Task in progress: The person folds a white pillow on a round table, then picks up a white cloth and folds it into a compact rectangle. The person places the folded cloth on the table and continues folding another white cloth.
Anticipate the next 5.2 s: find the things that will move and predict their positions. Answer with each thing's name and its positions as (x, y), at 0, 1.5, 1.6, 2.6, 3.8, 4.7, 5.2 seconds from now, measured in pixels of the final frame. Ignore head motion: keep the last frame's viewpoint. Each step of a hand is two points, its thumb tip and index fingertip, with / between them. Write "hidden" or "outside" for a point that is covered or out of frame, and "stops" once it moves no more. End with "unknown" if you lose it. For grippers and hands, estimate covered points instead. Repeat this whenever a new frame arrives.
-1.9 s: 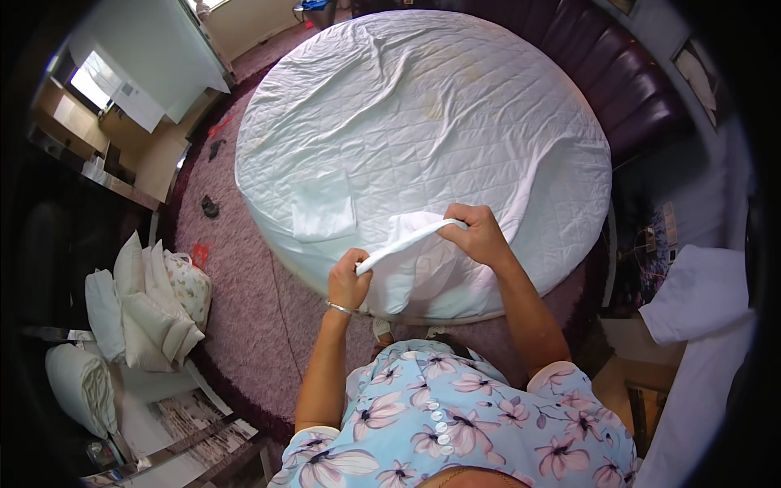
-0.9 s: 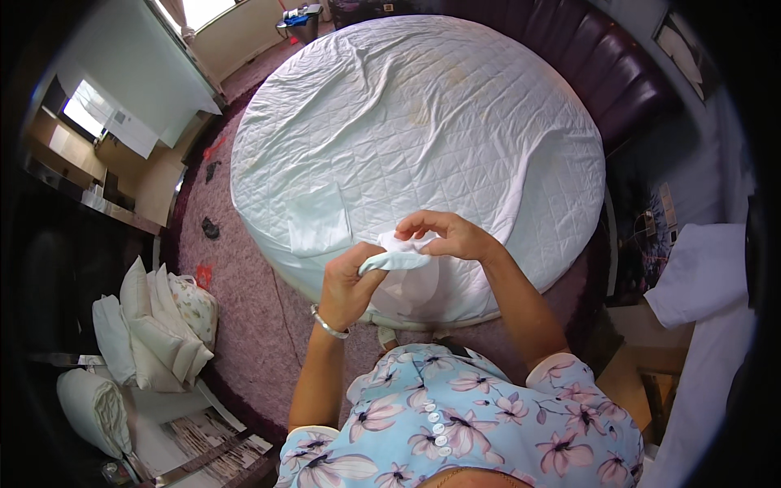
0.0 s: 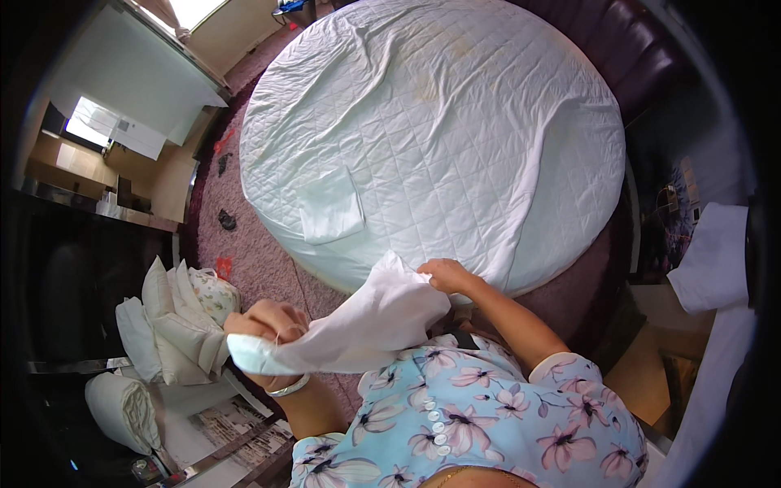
white pillowcase: (366, 320) (402, 259) (407, 258) (406, 255) (423, 253) (400, 242) (406, 232)
left hand: (261, 347)/(266, 339) (283, 246)/(282, 240) (299, 247)/(289, 244) (343, 234)/(346, 236) (377, 274)/(377, 275) (343, 218)/(344, 225) (403, 251)/(405, 253)
right hand: (431, 282)/(418, 274) (487, 228)/(491, 235) (476, 235)/(480, 243) (475, 230)/(484, 234) (459, 271)/(463, 274) (470, 242)/(470, 246) (415, 257)/(420, 240)

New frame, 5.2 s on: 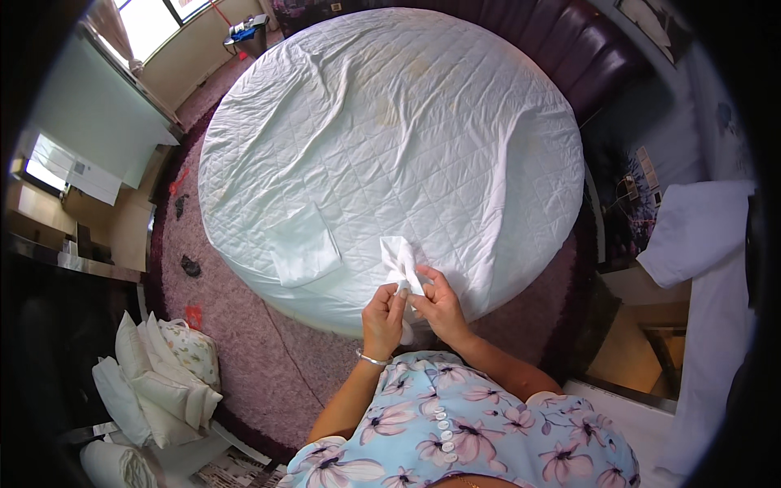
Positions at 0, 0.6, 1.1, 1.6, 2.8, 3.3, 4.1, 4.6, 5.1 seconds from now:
white pillowcase: (400, 271) (418, 285) (426, 320) (428, 318) (435, 301) (431, 329) (450, 332) (455, 341) (437, 317)
left hand: (401, 291)/(402, 292) (397, 296)/(403, 294) (398, 284)/(403, 280) (407, 296)/(407, 288) (427, 343)/(427, 337) (393, 327)/(395, 327) (443, 352)/(445, 348) (439, 361)/(443, 358) (445, 345)/(447, 346)
right hand: (414, 295)/(415, 277) (427, 293)/(418, 287) (422, 297)/(420, 290) (426, 282)/(431, 279) (472, 264)/(468, 265) (497, 319)/(492, 318) (510, 338)/(498, 337) (486, 315)/(478, 316) (495, 268)/(489, 270)

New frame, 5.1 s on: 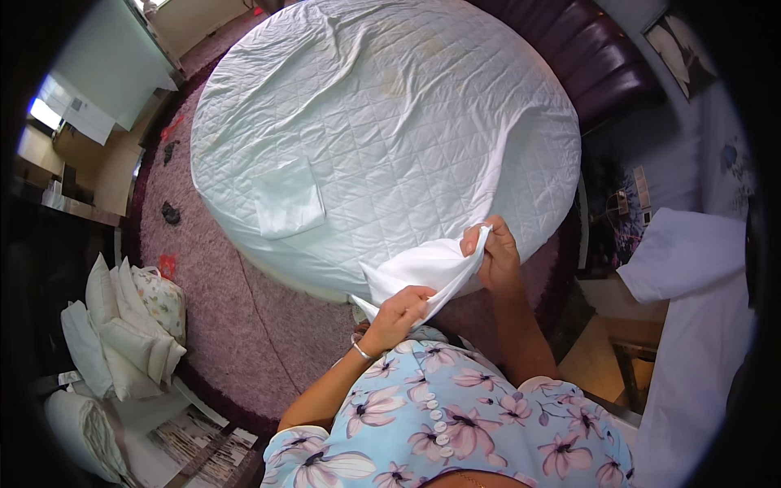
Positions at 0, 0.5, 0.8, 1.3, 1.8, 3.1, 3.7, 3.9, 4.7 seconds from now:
white pillowcase: (422, 276) (432, 267) (431, 266) (417, 259) (421, 263) (414, 272) (425, 269) (429, 269) (413, 287)
left hand: (427, 309)/(427, 311) (446, 300)/(443, 289) (440, 294)/(439, 288) (397, 288)/(391, 286) (415, 297)/(414, 292) (364, 250)/(366, 244) (417, 270)/(412, 261) (419, 283)/(415, 278) (383, 290)/(383, 286)
right hand: (489, 232)/(482, 233) (482, 213)/(475, 224) (479, 210)/(474, 223) (488, 217)/(483, 217) (477, 219)/(474, 221) (470, 247)/(467, 246) (477, 246)/(473, 244) (476, 251)/(473, 251) (452, 318)/(446, 318)

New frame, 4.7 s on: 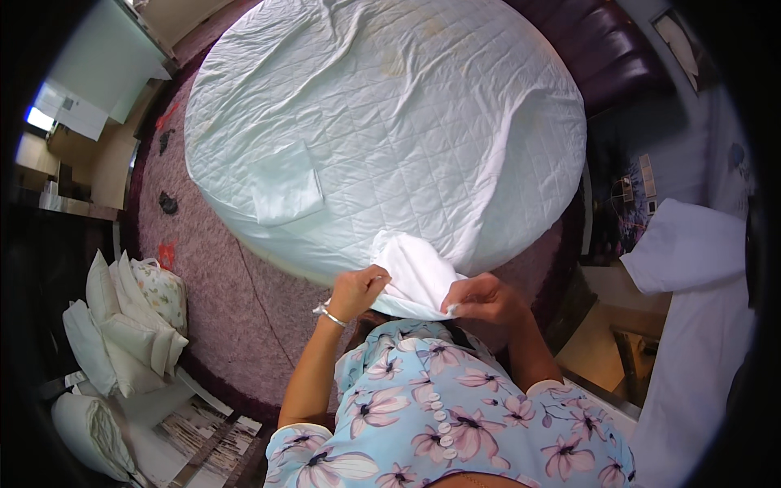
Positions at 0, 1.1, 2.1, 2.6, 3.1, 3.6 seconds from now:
white pillowcase: (415, 278) (422, 262) (393, 278) (423, 261) (416, 271) (419, 271)
left hand: (384, 280)/(384, 276) (388, 300)/(377, 291) (413, 282)/(409, 271) (380, 298)/(376, 284) (366, 286)/(371, 283) (387, 284)/(395, 276)
right hand: (456, 313)/(450, 312) (488, 221)/(486, 223) (418, 281)/(411, 272) (450, 270)/(445, 264) (452, 272)/(446, 266) (452, 284)/(447, 278)

